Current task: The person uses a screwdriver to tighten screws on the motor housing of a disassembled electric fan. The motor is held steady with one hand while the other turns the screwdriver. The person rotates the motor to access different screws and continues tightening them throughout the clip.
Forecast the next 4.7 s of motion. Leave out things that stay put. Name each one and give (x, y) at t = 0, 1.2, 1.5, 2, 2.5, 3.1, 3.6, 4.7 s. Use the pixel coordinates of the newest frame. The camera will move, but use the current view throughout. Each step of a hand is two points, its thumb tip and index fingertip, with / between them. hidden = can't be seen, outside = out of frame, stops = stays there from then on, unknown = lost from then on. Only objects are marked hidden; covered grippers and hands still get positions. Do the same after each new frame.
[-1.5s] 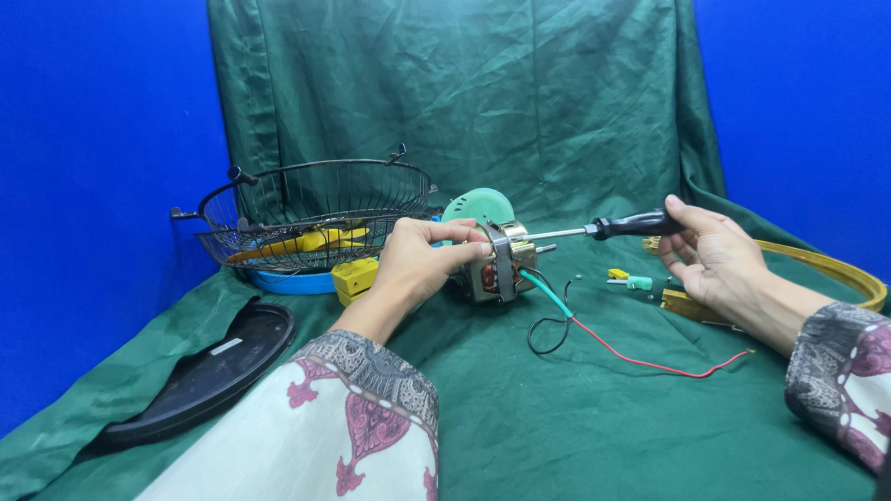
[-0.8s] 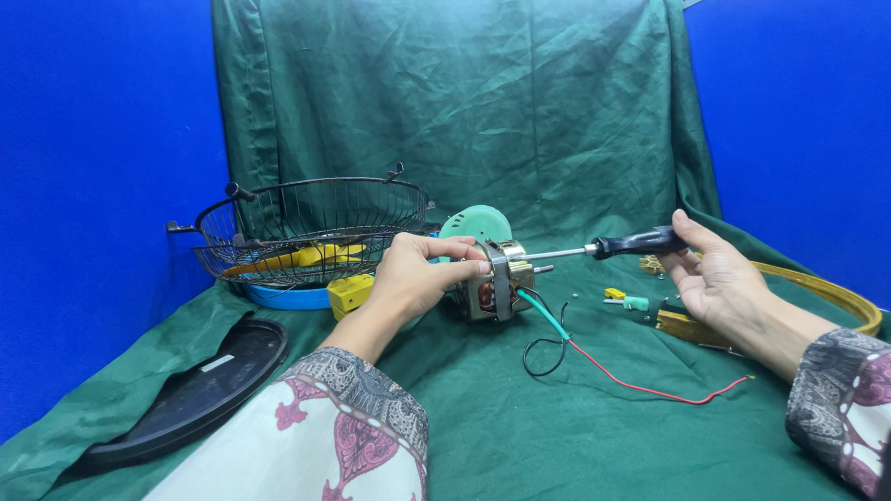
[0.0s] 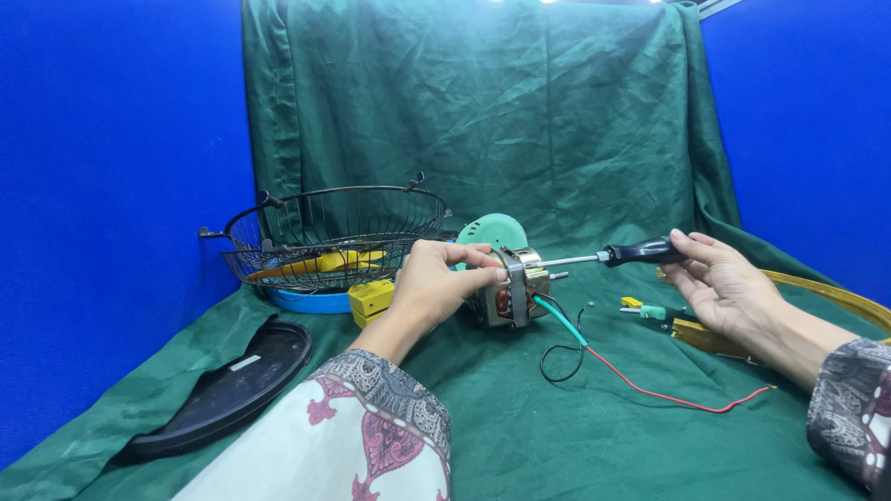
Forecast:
black-handled screwdriver: (614, 255) (610, 248) (614, 250) (622, 239) (620, 236) (620, 234) (621, 241) (614, 233)
right hand: (681, 236)/(685, 237) (677, 234)/(679, 232) (683, 232)/(679, 230) (706, 204)/(703, 211) (716, 197)/(701, 198) (705, 212)/(707, 198) (696, 216)/(720, 205) (681, 200)/(681, 208)

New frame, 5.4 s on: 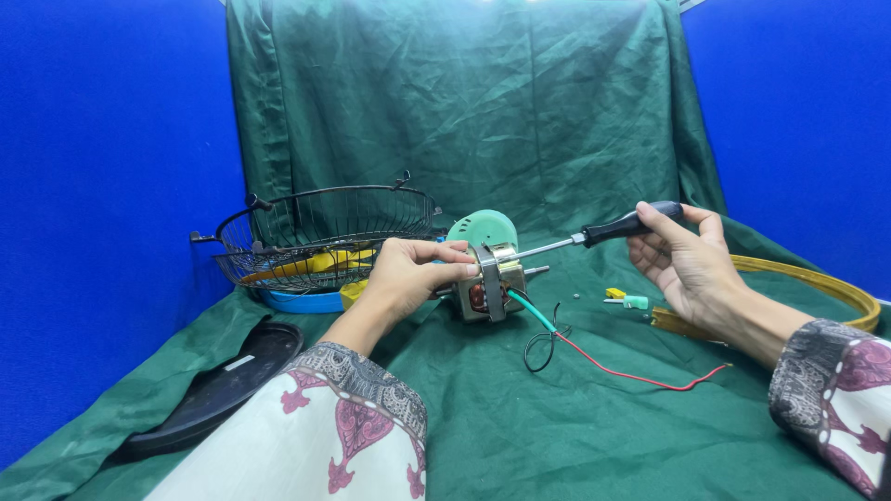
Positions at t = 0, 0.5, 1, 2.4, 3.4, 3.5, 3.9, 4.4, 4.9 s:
right hand: (646, 210)/(676, 205) (652, 211)/(656, 209) (660, 215)/(665, 203) (660, 215)/(660, 217) (674, 206)/(670, 215) (678, 198)/(675, 214) (679, 200)/(676, 216) (662, 210)/(665, 217) (660, 222)/(660, 209)

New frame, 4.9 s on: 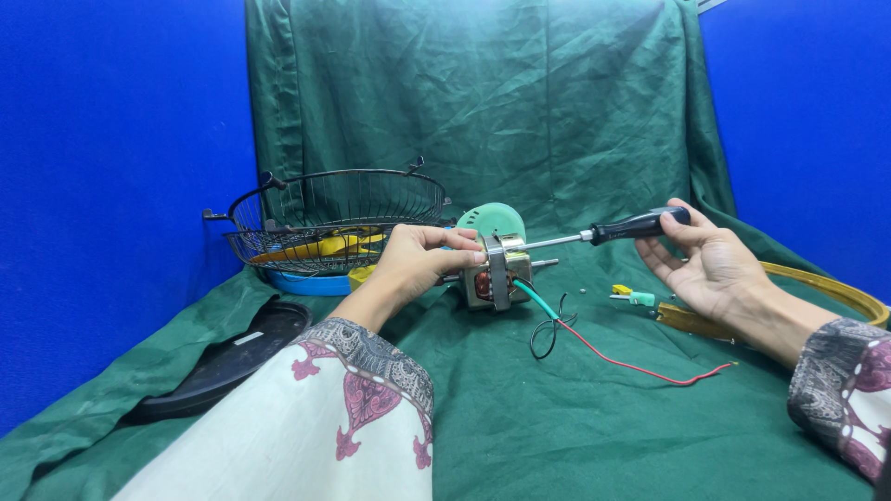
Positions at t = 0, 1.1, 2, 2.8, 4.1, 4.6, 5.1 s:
right hand: (671, 218)/(671, 206) (681, 204)/(676, 216) (670, 210)/(669, 216) (682, 200)/(680, 214) (667, 190)/(658, 220) (675, 201)/(663, 221) (671, 216)/(668, 217)

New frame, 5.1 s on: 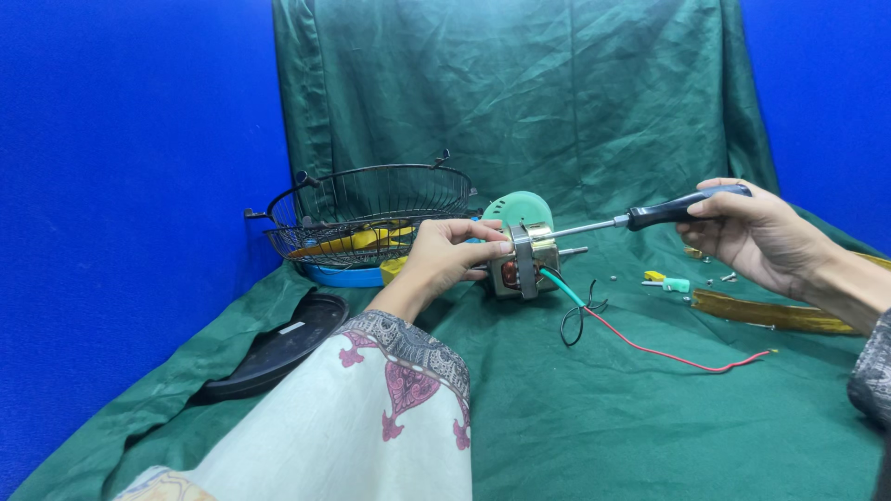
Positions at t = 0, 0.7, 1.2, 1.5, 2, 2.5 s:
right hand: (705, 200)/(701, 200) (717, 176)/(688, 218) (720, 203)/(711, 187) (700, 191)/(688, 223) (706, 199)/(692, 204) (706, 206)/(697, 200)

